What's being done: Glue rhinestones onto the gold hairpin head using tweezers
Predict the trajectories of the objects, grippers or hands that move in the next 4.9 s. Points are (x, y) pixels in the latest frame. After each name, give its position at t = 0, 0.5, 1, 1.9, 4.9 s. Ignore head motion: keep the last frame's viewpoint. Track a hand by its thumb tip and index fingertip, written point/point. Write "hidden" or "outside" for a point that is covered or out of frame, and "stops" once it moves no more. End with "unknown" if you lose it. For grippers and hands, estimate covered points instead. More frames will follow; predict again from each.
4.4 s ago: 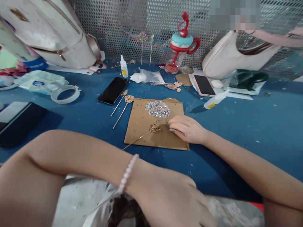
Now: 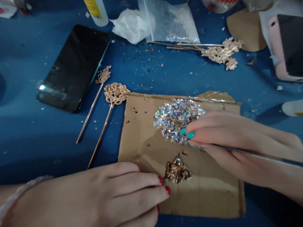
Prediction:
metal tweezers: hidden hidden (244, 150) hidden (200, 206)
gold hairpin with rhinestone-set head: (176, 172) (176, 172) (176, 171) (176, 171) (166, 180)
left hand: (141, 213)/(154, 211) (141, 213)/(155, 212) (141, 213)/(155, 212) (140, 213)/(156, 211) outside/(153, 216)

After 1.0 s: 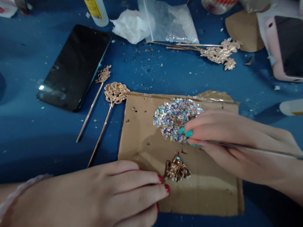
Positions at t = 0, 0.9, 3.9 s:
metal tweezers: (241, 148) hidden (199, 202)
gold hairpin with rhinestone-set head: (176, 170) (176, 170) (165, 179)
left hand: (141, 212)/(154, 210) (140, 212)/(155, 209) outside/(152, 214)

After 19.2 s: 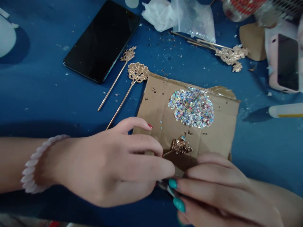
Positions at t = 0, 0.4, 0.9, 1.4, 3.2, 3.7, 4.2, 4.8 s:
metal tweezers: (185, 201) (190, 201) (205, 196) (202, 195) (201, 200) (205, 202) (248, 152) (257, 131)
left hand: (156, 174)/(171, 173) (159, 172)/(158, 172) (153, 165)/(158, 169) (152, 160)/(157, 173) (150, 164)/(152, 174) (145, 162)/(151, 174) (149, 160)/(161, 169) (152, 159)/(160, 164)
right hand: (180, 187)/(180, 207) (181, 191)/(183, 211) (201, 182)/(187, 204) (189, 183)/(185, 200) (194, 179)/(184, 203) (196, 212)/(195, 212) (222, 142)/(213, 147) (225, 121)/(219, 126)

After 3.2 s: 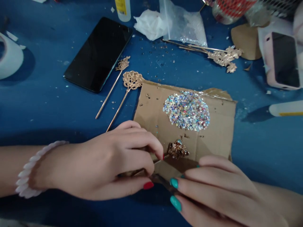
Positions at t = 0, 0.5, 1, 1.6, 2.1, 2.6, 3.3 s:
metal tweezers: (194, 205) (199, 208) (243, 154) (251, 133) (248, 144) (250, 142) (256, 139)
left hand: (145, 169)/(148, 179) (141, 167)/(147, 179) (145, 165)/(157, 173) (149, 164)/(157, 169) (147, 164)/(157, 171) (146, 162)/(158, 170) (143, 158)/(156, 170)
right hand: (186, 184)/(179, 208) (186, 218)/(190, 218) (217, 145)/(208, 150) (219, 123)/(213, 128) (214, 132)/(212, 136) (225, 135)/(223, 138) (224, 128)/(221, 130)

